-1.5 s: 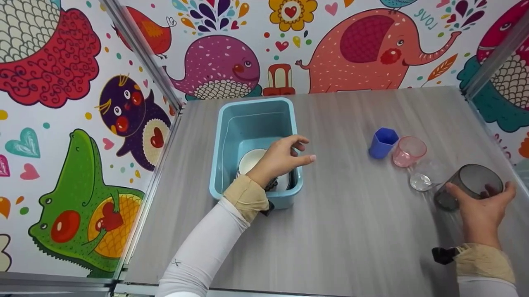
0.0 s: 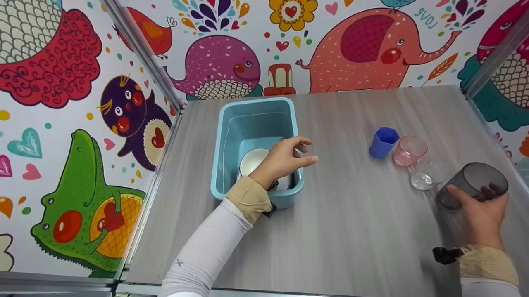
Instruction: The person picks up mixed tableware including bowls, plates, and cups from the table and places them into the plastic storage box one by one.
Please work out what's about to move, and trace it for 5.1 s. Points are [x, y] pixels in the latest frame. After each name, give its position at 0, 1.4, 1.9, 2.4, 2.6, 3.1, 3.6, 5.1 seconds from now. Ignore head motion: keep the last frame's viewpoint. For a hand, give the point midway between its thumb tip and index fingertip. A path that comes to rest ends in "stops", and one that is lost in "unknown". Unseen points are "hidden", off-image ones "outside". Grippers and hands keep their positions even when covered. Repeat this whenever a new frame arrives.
smoky gray tumbler: [473, 186] [464, 178] [444, 172] [428, 167] [419, 166] [401, 165] [390, 166] [367, 168]
left hand: [315, 156] [326, 156] [330, 157] [332, 157] [333, 157] [339, 159] [347, 162] [363, 164]
right hand: [470, 188] [460, 180] [443, 172] [423, 166] [415, 167] [398, 167] [388, 167] [362, 171]

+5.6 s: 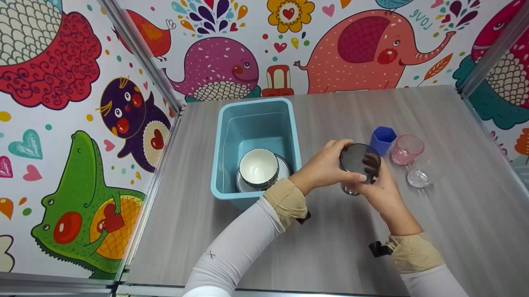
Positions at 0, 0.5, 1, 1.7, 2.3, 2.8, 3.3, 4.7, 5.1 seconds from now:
smoky gray tumbler: [359, 166] [356, 165] [356, 164] [353, 164] [346, 154] [331, 141] [304, 127] [270, 120] [274, 119]
left hand: [360, 163] [359, 164] [359, 163] [356, 163] [350, 151] [334, 138] [306, 123] [269, 115] [273, 112]
right hand: [355, 170] [352, 170] [351, 168] [349, 168] [349, 167] [338, 172] [313, 180] [293, 180] [292, 181]

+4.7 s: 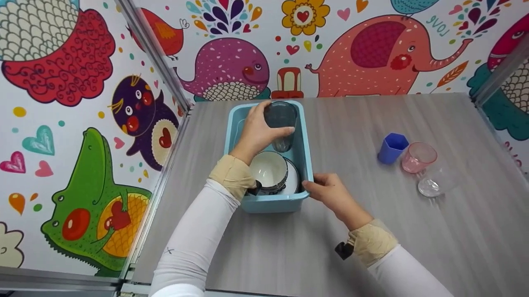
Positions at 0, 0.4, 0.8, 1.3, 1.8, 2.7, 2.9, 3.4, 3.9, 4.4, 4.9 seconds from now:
smoky gray tumbler: [282, 124] [288, 117] [292, 117] [295, 119] [294, 122] [295, 127] [296, 128] [297, 130] [301, 132] [304, 137] [304, 137]
left hand: [281, 118] [285, 116] [285, 118] [286, 122] [285, 129] [285, 133] [285, 134] [284, 133] [287, 133] [291, 132] [296, 130]

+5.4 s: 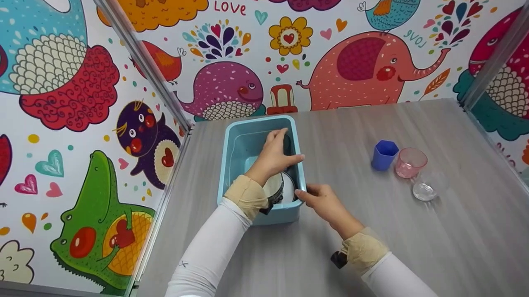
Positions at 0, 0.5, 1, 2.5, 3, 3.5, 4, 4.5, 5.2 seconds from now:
left hand: [295, 145] [300, 151] [304, 154] [317, 160] [318, 161] [322, 162] [323, 163] unknown
right hand: [295, 193] [305, 186] [320, 186] [393, 175] [410, 175] [417, 175] [429, 177] [431, 178] [433, 182]

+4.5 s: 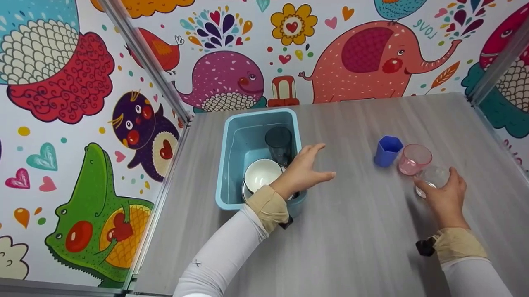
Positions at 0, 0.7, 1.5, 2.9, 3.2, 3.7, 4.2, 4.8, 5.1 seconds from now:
clear glass cup: [431, 180] [431, 179] [418, 186] [389, 176] [383, 177] [373, 180] [371, 181] [369, 179] [365, 174]
right hand: [436, 177] [437, 180] [421, 177] [388, 175] [383, 175] [371, 181] stops

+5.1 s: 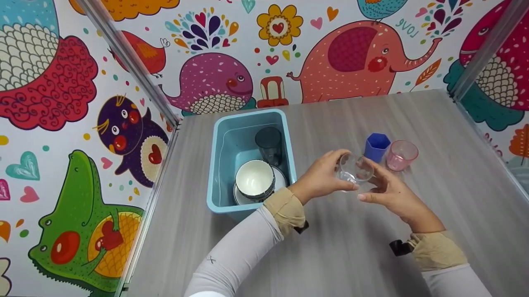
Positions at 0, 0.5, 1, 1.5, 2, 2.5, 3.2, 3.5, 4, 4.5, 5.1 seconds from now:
clear glass cup: [354, 171] [349, 163] [339, 157] [328, 152] [317, 150] [311, 147] [292, 136] [277, 131] [271, 126] [269, 126] [270, 131]
left hand: [355, 175] [350, 166] [340, 159] [329, 156] [318, 153] [312, 149] [293, 137] [279, 131] [271, 124] [269, 126] [269, 131]
right hand: [360, 181] [349, 183] [330, 186] [305, 188] [290, 188] [287, 191] [288, 194] stops

